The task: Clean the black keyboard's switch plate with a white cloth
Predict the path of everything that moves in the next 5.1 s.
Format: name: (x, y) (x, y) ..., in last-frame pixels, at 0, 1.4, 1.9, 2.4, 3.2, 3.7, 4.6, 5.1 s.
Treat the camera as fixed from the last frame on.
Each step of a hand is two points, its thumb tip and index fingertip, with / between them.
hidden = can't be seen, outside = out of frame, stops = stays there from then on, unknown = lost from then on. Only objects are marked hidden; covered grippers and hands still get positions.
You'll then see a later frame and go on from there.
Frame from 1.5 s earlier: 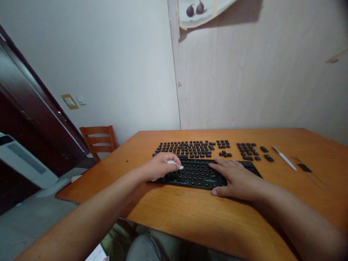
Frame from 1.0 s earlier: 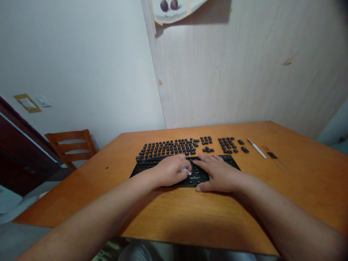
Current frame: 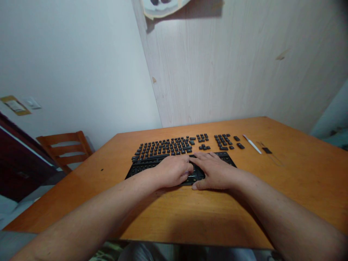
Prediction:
white cloth: (190, 173) (167, 173) (161, 174) (153, 174) (143, 176) (137, 176) (130, 177) (129, 176)
left hand: (188, 175)/(190, 176) (169, 176)/(171, 177) (162, 177)/(166, 177) (155, 178)/(158, 178) (145, 179)/(148, 179) (139, 180)/(142, 181) (130, 180)/(135, 181) (128, 180)/(133, 180)

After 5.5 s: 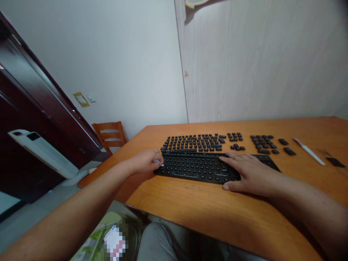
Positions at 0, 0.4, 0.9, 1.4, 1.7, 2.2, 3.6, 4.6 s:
white cloth: (158, 162) (173, 161) (178, 164) (169, 164) (169, 162) (207, 168) (214, 173) (208, 171)
left hand: (159, 165)/(162, 166) (175, 164)/(178, 164) (178, 168)/(181, 169) (169, 167)/(172, 169) (169, 165)/(172, 166) (208, 170)/(212, 172) (214, 176)/(219, 177) (208, 175)/(211, 177)

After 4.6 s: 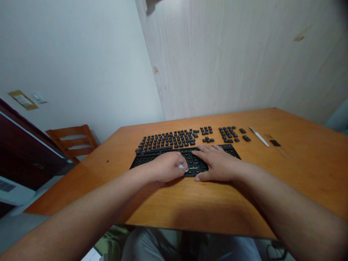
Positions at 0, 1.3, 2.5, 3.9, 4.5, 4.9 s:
white cloth: (182, 167) (169, 167) (153, 168) (137, 169) (135, 170) (132, 169)
left hand: (181, 172)/(186, 173) (171, 173)/(170, 175) (155, 174)/(154, 176) (139, 175)/(138, 177) (136, 175)/(136, 177) (134, 175)/(133, 176)

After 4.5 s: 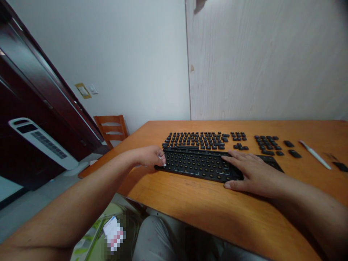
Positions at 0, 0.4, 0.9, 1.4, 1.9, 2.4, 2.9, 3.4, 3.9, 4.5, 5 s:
white cloth: (163, 161) (160, 160) (159, 158) (163, 146) (163, 151) (164, 153) (164, 156) (165, 161) (163, 151) (168, 150) (168, 151)
left hand: (163, 166)/(162, 167) (162, 166)/(160, 167) (158, 163)/(158, 165) (165, 150)/(163, 153) (164, 154)/(165, 156) (163, 157)/(168, 155) (163, 160)/(170, 157) (162, 164)/(172, 161) (163, 158)/(169, 152) (166, 153)/(171, 147) (166, 154)/(169, 154)

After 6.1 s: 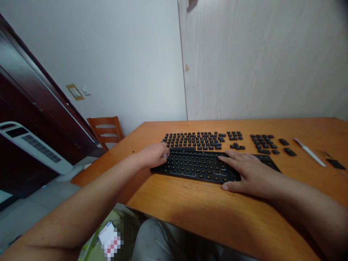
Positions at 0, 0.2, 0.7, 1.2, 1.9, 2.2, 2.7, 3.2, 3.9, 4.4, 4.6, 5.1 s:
white cloth: (165, 155) (165, 156) (165, 156) (165, 160) (166, 164) (167, 166) (163, 152) (168, 152) (169, 156) (170, 160) (170, 163) (169, 165)
left hand: (164, 159)/(167, 159) (164, 159)/(167, 159) (163, 160)/(169, 158) (163, 163)/(171, 159) (163, 167)/(171, 165) (164, 169)/(172, 168) (164, 158)/(167, 154) (169, 156)/(170, 155) (169, 158)/(171, 159) (169, 163)/(172, 164) (169, 166)/(172, 166) (168, 169)/(171, 170)

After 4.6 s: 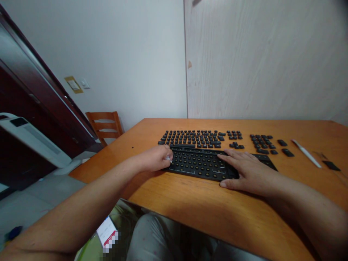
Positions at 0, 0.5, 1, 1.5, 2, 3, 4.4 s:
white cloth: (169, 159) (168, 161) (171, 148) (173, 152) (173, 157) (177, 151) (217, 140)
left hand: (168, 162)/(171, 163) (167, 165)/(170, 166) (173, 151)/(173, 151) (172, 155)/(174, 155) (172, 159)/(176, 160) (190, 144)/(187, 143) (222, 140)/(221, 140)

